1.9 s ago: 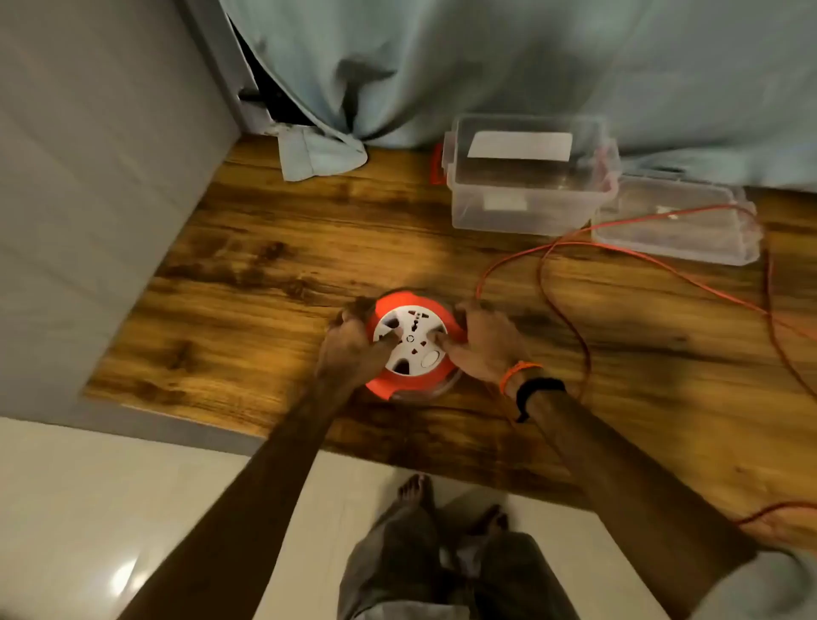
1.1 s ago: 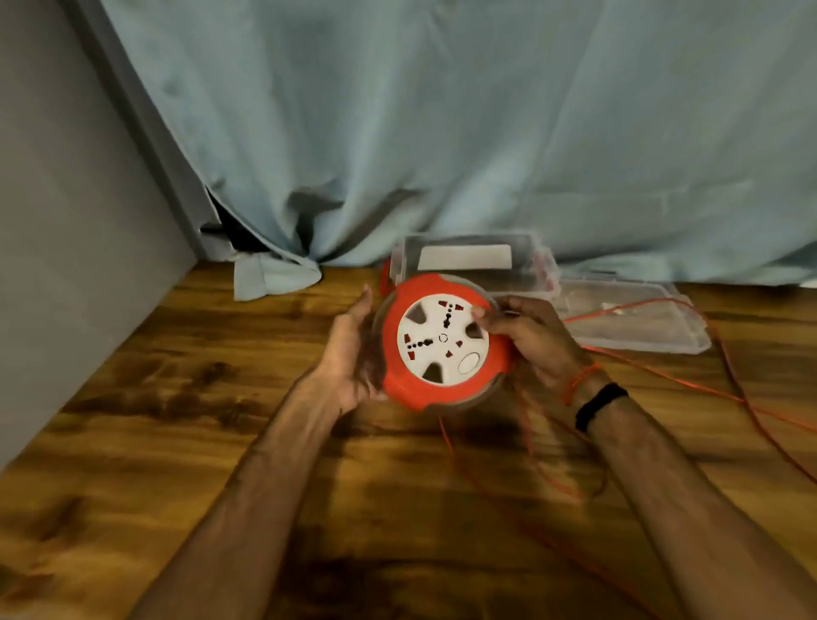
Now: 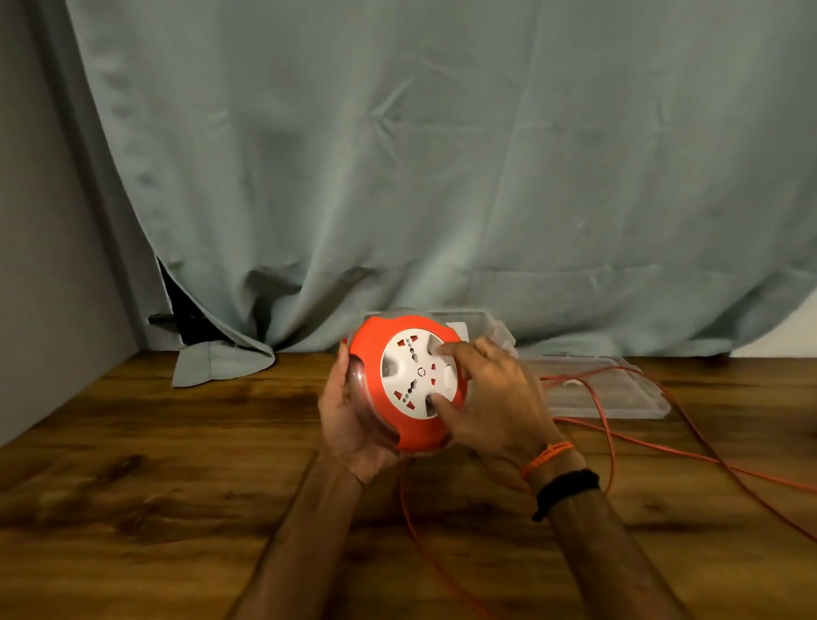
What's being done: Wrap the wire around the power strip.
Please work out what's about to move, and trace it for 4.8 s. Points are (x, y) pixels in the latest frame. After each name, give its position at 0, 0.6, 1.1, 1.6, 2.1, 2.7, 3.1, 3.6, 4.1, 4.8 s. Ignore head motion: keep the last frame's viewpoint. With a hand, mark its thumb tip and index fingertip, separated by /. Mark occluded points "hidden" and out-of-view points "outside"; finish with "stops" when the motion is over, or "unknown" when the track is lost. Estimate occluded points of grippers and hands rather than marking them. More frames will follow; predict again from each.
orange and white extension reel with cord: (407, 381) (413, 382) (421, 379) (415, 383) (417, 380) (412, 383) (420, 384) (415, 381) (423, 386) (417, 381)
left hand: (350, 346)/(421, 343) (360, 355)/(428, 347) (372, 354)/(412, 338) (361, 354)/(419, 337) (363, 353)/(403, 337) (358, 354)/(420, 340) (366, 357)/(419, 342) (361, 355)/(415, 340) (368, 358)/(422, 345) (358, 354)/(410, 339)
right hand: (433, 401)/(437, 347) (438, 400)/(441, 341) (411, 388)/(455, 396) (441, 390)/(447, 364) (418, 402)/(454, 373) (444, 398)/(441, 350) (439, 405)/(449, 346) (422, 385)/(453, 396) (446, 404)/(447, 345) (441, 391)/(457, 373)

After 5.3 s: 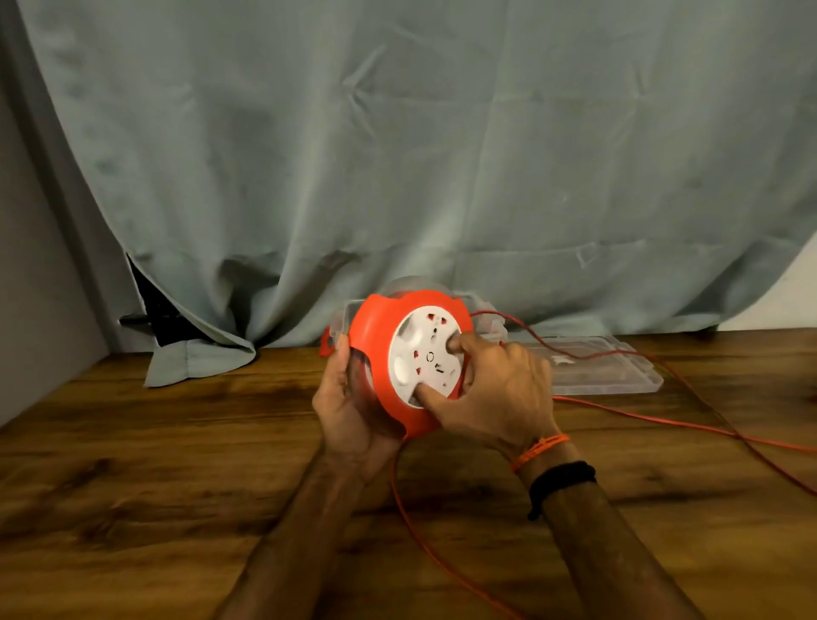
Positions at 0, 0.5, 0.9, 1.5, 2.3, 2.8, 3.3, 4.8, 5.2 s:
right hand: (415, 387)/(447, 343) (413, 360)/(447, 374) (428, 384)/(433, 323) (396, 361)/(442, 402) (406, 386)/(447, 361) (405, 353)/(451, 393) (430, 391)/(435, 328) (404, 378)/(448, 379) (405, 359)/(446, 389)

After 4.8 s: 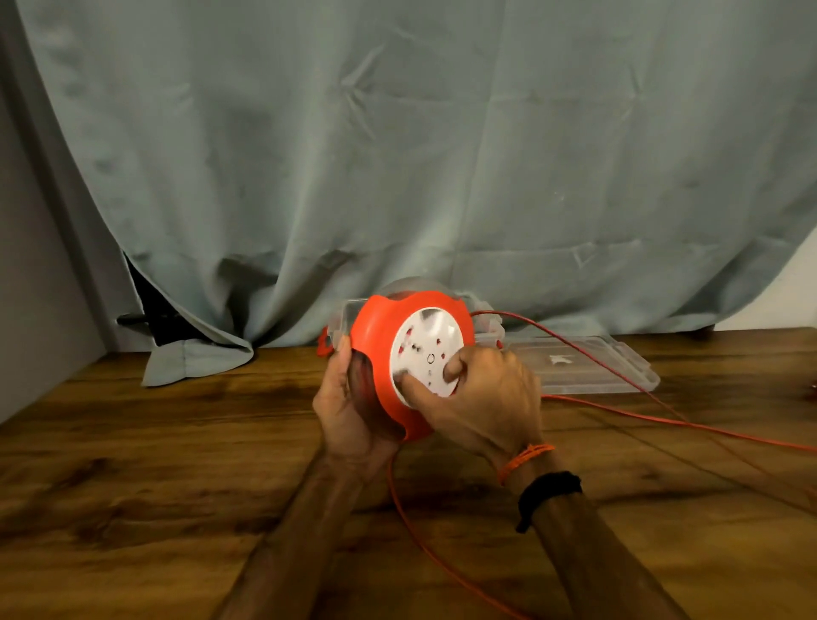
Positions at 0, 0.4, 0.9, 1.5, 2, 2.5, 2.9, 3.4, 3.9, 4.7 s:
left hand: (352, 336)/(403, 319) (347, 335)/(409, 320) (342, 335)/(401, 320) (353, 337)/(401, 323) (346, 333)/(400, 321) (348, 333)/(405, 318) (345, 332)/(391, 321) (343, 332)/(399, 322) (347, 336)/(403, 320) (334, 333)/(406, 316)
right hand: (403, 375)/(446, 377) (403, 356)/(444, 387) (426, 390)/(435, 324) (398, 355)/(450, 405) (431, 385)/(430, 329) (426, 382)/(436, 321) (393, 351)/(442, 404) (430, 386)/(433, 326) (398, 372)/(446, 375) (425, 387)/(428, 320)

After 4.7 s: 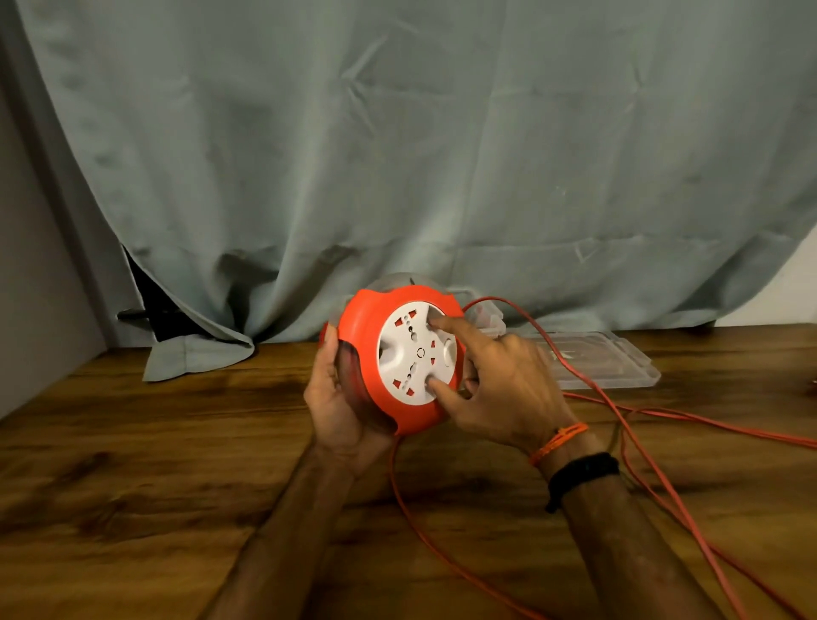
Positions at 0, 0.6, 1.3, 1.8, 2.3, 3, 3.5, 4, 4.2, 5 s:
left hand: (335, 327)/(407, 310) (342, 325)/(372, 307) (340, 329)/(407, 312) (349, 330)/(399, 320) (333, 328)/(391, 308) (349, 333)/(407, 319) (338, 327)/(394, 311) (335, 327)/(397, 311) (340, 332)/(396, 313) (333, 329)/(399, 308)
right hand: (426, 381)/(429, 314) (389, 356)/(440, 400) (430, 379)/(428, 313) (392, 356)/(436, 384) (422, 359)/(441, 343) (409, 378)/(441, 351) (411, 350)/(445, 372) (422, 382)/(430, 315) (419, 384)/(441, 326) (419, 382)/(434, 331)

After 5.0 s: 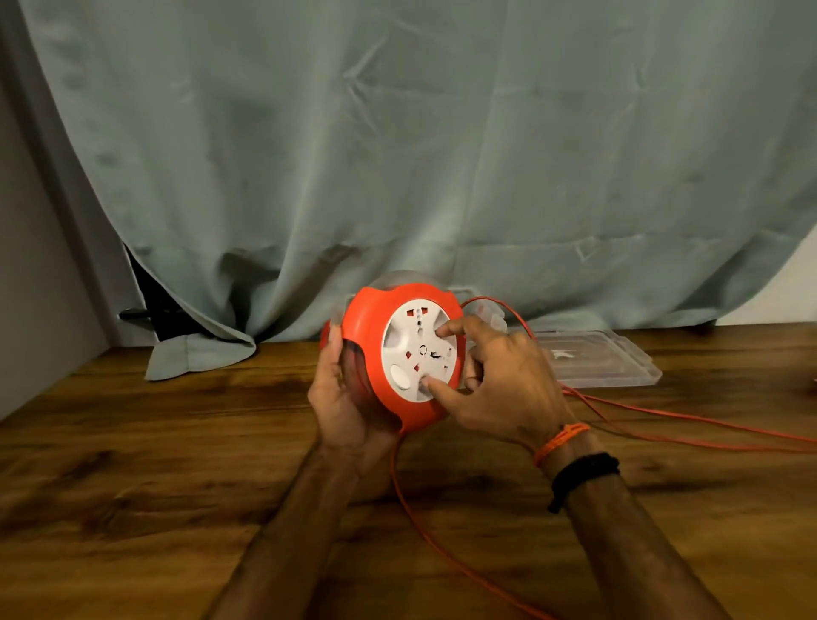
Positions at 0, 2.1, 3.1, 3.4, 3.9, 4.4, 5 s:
left hand: (335, 327)/(401, 306) (349, 333)/(390, 318) (349, 329)/(393, 311) (351, 338)/(402, 330) (330, 329)/(391, 306) (346, 328)/(394, 305) (332, 329)/(398, 306)
right hand: (421, 380)/(436, 329) (402, 340)/(411, 371) (398, 372)/(443, 357) (399, 341)/(424, 395) (423, 379)/(429, 323) (409, 380)/(445, 342) (424, 370)/(442, 339)

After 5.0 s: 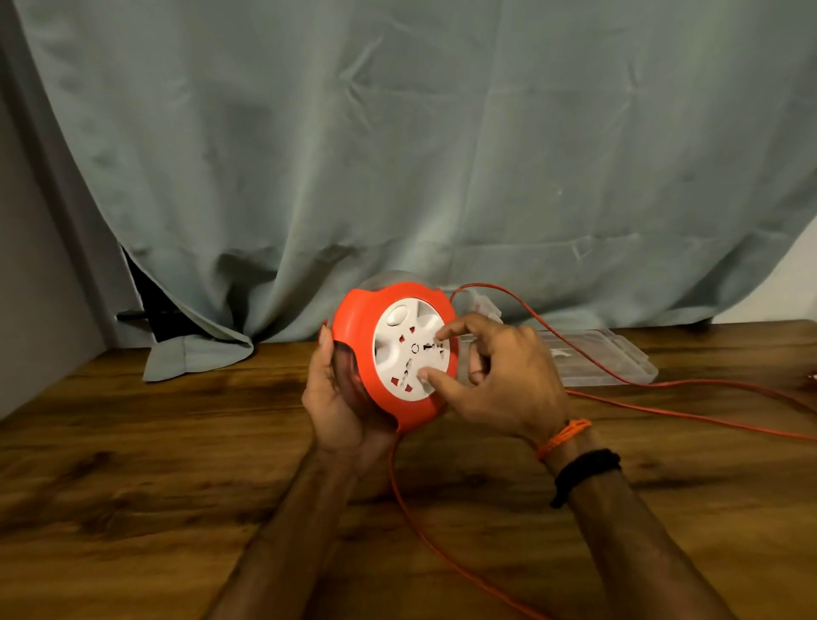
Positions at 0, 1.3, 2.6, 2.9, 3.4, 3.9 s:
left hand: (328, 329)/(395, 305) (331, 329)/(395, 308) (324, 331)/(388, 309) (342, 331)/(413, 314) (352, 337)/(395, 336) (342, 333)/(406, 316)
right hand: (420, 369)/(438, 338) (430, 370)/(435, 330) (426, 368)/(442, 328) (424, 381)/(428, 315) (390, 348)/(423, 405) (420, 376)/(435, 327)

